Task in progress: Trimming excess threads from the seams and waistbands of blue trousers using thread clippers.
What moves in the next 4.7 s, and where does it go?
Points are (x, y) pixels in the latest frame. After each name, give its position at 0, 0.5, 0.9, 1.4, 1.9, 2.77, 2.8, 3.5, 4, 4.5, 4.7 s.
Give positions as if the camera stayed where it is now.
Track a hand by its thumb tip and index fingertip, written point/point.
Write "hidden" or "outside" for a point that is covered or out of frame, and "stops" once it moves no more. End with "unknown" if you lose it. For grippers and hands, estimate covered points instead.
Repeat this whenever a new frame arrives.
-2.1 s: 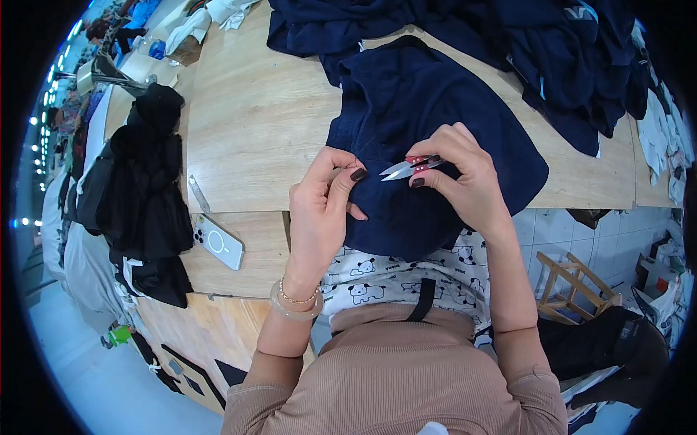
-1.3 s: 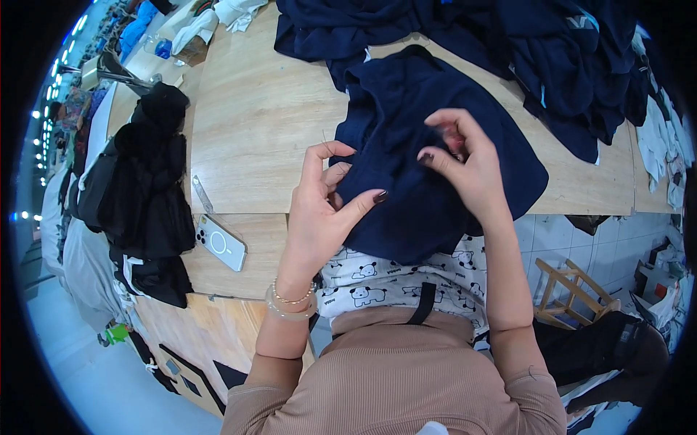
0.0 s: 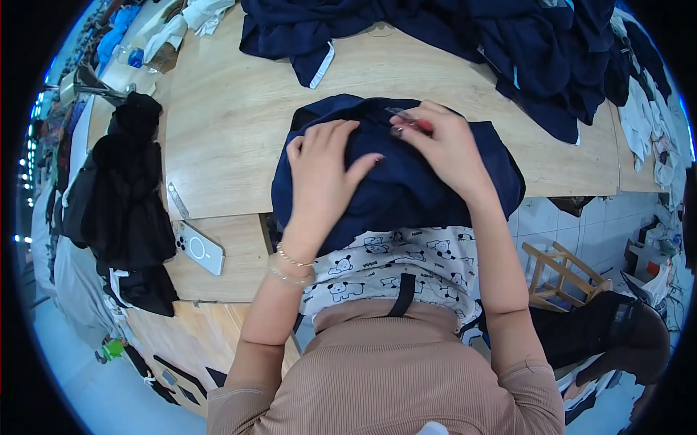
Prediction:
red-handled thread clippers: (414, 122) (439, 106) (449, 83) (501, 98) (477, 116) (408, 137) (408, 138) (402, 133) (447, 115) (432, 135) (423, 137)
left hand: (372, 157)/(355, 127) (387, 176)/(370, 137) (391, 160)/(383, 129) (377, 139)/(375, 136) (373, 131)/(374, 128) (356, 109)/(365, 110) (357, 109)/(365, 110) (353, 110)/(362, 112) (394, 146)/(393, 133) (369, 117)/(372, 121) (371, 112)/(374, 119)
right hand: (402, 132)/(402, 122) (414, 113)/(413, 117) (422, 94)/(411, 108) (489, 97)/(469, 107) (464, 112)/(453, 123) (406, 148)/(416, 134) (405, 148)/(414, 135) (402, 142)/(409, 128) (447, 121)/(445, 114) (428, 139)/(433, 130) (420, 144)/(428, 132)

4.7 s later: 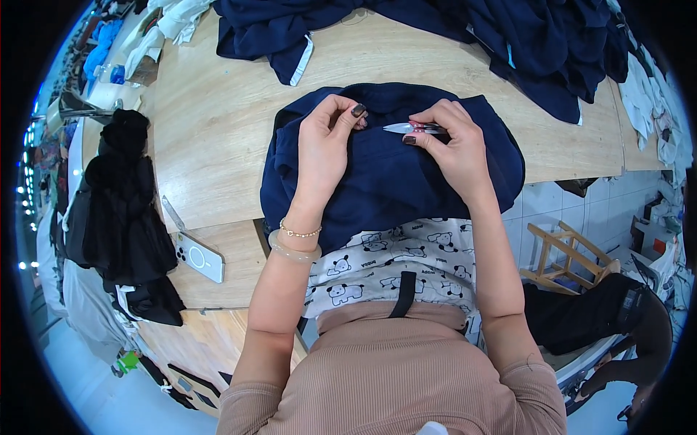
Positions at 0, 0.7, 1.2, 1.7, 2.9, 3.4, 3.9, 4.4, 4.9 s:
navy blue trousers: (390, 163) (384, 165) (382, 165) (368, 166) (386, 180) (376, 172) (373, 165) (377, 171) (381, 172)
red-handled thread clippers: (415, 128) (529, 106) (467, 118) (568, 87) (488, 86) (487, 86) (485, 87) (489, 182) (463, 120)
left hand: (357, 107)/(361, 113) (190, 111)/(197, 105) (304, 157)/(302, 139) (224, 105)/(246, 89) (317, 127)/(310, 92) (206, 75)/(218, 70) (250, 61)/(242, 39) (301, 180)/(308, 150) (374, 158)/(373, 153)
right hand: (412, 137)/(419, 123) (504, 95)/(501, 105) (472, 135)/(470, 118) (556, 88)/(563, 95) (471, 96)/(487, 101) (468, 96)/(478, 102) (467, 98)/(476, 101) (504, 168)/(479, 153) (437, 124)/(422, 119)

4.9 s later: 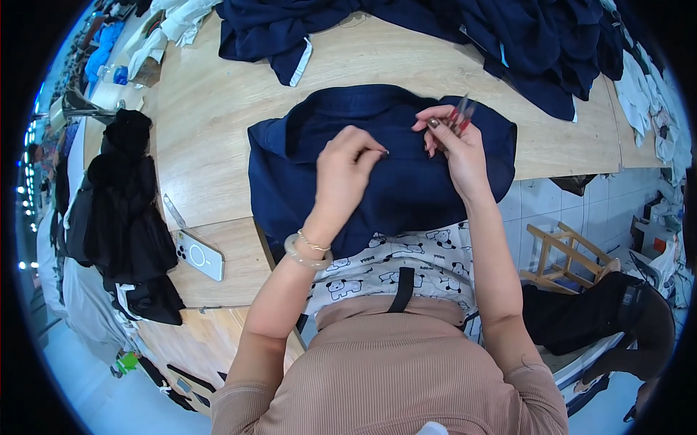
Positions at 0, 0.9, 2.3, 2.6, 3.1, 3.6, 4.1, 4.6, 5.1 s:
navy blue trousers: (381, 169) (376, 174) (370, 168) (371, 162) stops
red-handled thread clippers: (460, 117) hidden (362, 78) (374, 92) (361, 83) (369, 78) (365, 83) (353, 88) (349, 90)
left hand: (375, 156)/(373, 150) (317, 159)/(311, 142) (244, 109)/(248, 108) (325, 117)/(324, 102) (331, 118)/(327, 106) (303, 96)/(305, 96) (295, 74)/(302, 77) (293, 69)/(301, 75) (286, 67)/(294, 68)

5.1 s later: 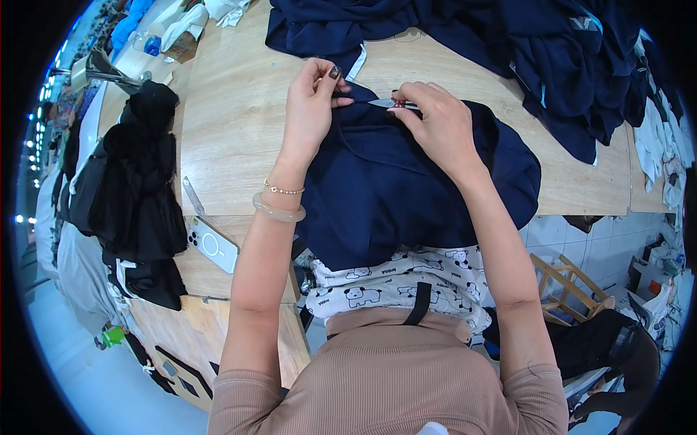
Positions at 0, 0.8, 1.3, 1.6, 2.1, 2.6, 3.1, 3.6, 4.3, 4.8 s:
red-handled thread clippers: (396, 104) (370, 100) (384, 96) (518, 80) (528, 103) (450, 88) (406, 95) (394, 94) (452, 85) (632, 149)
left hand: (335, 69)/(342, 72) (330, 62)/(337, 69) (310, 76)/(317, 80) (454, 199)/(476, 188) (388, 126)/(401, 111) (361, 85)/(366, 88) (363, 77)/(366, 83) (371, 80)/(371, 84) (333, 41)/(341, 49) (506, 316)/(512, 305)
right hand: (396, 109)/(404, 103) (373, 108)/(377, 98) (386, 104)/(391, 93) (515, 89)/(516, 75) (523, 110)/(526, 94) (446, 97)/(449, 85) (409, 102)/(416, 93) (405, 102)/(407, 92) (458, 93)/(463, 80) (620, 165)/(622, 150)

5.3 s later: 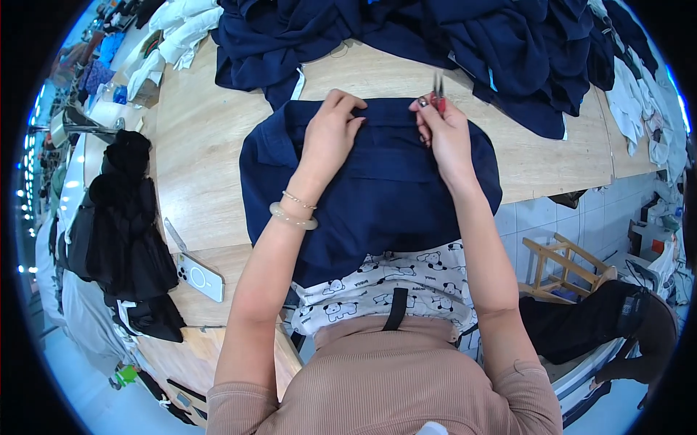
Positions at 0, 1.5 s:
red-handled thread clippers: (438, 98) (402, 112)
right hand: (418, 105)/(409, 111) (405, 118)/(405, 108)

